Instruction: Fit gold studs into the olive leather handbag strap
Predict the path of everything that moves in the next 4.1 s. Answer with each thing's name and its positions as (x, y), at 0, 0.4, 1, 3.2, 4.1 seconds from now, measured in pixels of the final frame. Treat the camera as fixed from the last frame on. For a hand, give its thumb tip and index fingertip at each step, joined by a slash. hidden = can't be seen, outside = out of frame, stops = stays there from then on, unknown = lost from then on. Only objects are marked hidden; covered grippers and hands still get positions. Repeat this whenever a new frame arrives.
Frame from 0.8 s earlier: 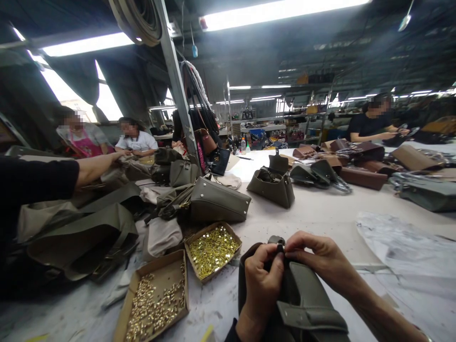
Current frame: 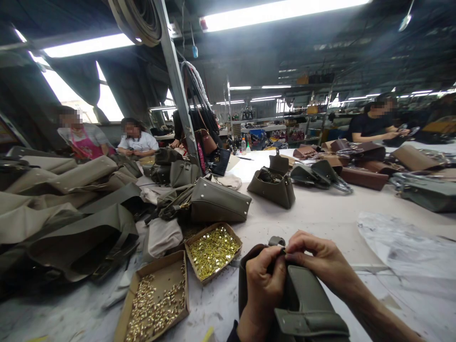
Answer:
olive leather handbag: (296, 302) (295, 302) (297, 304) outside outside
left hand: (280, 260)/(285, 254) (280, 259)/(287, 253) (281, 266)/(289, 256) (262, 268)/(266, 273) (275, 290)/(281, 273)

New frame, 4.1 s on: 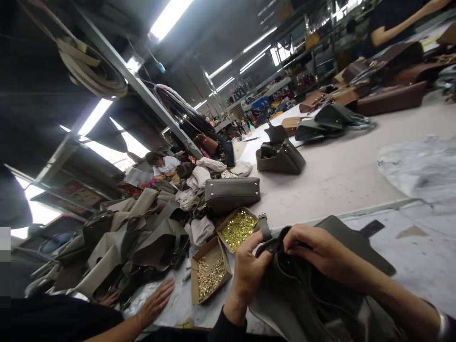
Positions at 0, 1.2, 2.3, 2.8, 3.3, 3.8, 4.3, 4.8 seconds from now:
olive leather handbag: (313, 290) (320, 287) (314, 275) (308, 276) (299, 277) stops
left hand: (273, 248)/(275, 235) (260, 230)/(263, 243) (259, 220)/(263, 230) (256, 221)/(261, 237) (255, 225)/(262, 239) (256, 226)/(264, 237) stops
right hand: (291, 248)/(291, 253) (274, 236)/(272, 240) (272, 230)/(272, 239) (273, 232)/(268, 239) stops

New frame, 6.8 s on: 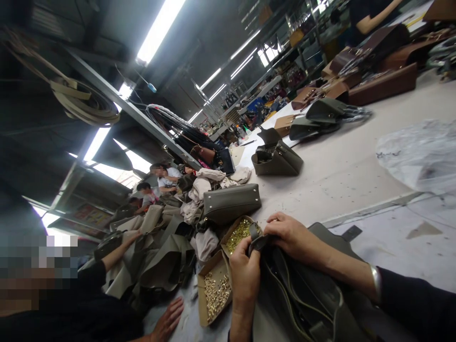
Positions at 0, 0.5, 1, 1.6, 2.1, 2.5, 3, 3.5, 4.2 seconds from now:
olive leather handbag: (310, 293) (305, 293) (308, 291) (306, 291) (304, 290) (297, 290) (289, 293) stops
left hand: (258, 246)/(260, 238) (257, 247)/(259, 241) (257, 254)/(261, 243) (254, 259)/(254, 253) (256, 262)/(254, 251) (262, 268)/(262, 259) (266, 273)/(258, 266) (264, 272)/(258, 265) (261, 274)/(256, 264)
right hand: (271, 239)/(266, 242) (273, 243)/(263, 243) (272, 245)/(270, 246) (268, 248)/(258, 248) (269, 253)/(251, 247) (265, 255)/(255, 261) (265, 264)/(269, 285) (265, 261)/(273, 282) (270, 260)/(259, 262)

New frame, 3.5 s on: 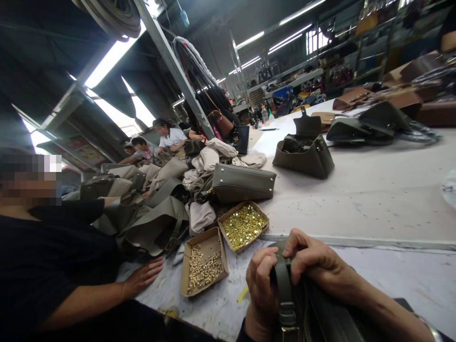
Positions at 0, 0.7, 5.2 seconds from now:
olive leather handbag: (321, 312) (321, 313) (298, 280)
left hand: (278, 271)/(275, 262) (277, 273)/(274, 261) (280, 262)/(280, 252)
right hand: (297, 264)/(294, 289) (291, 261)/(280, 260) unknown

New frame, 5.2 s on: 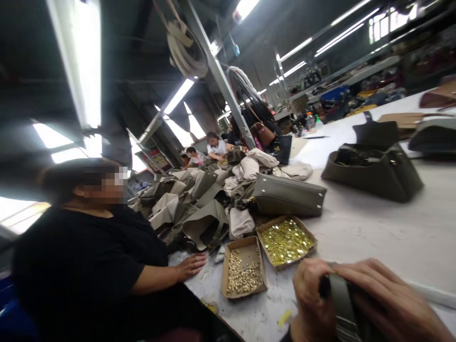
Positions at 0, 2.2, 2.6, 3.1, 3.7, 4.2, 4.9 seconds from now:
olive leather handbag: (360, 318) (365, 333) (363, 338) hidden hidden outside outside
small gold stud: hidden hidden hidden hidden (233, 273) (283, 233) (355, 280)
left hand: (333, 288)/(333, 277) (344, 303)/(335, 291) (353, 310)/(342, 292) unknown

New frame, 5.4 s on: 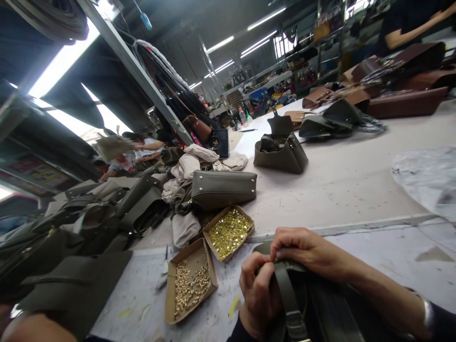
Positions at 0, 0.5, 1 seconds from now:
right hand: (275, 255)/(274, 264) (274, 256)/(276, 266) (277, 264)/(282, 269)

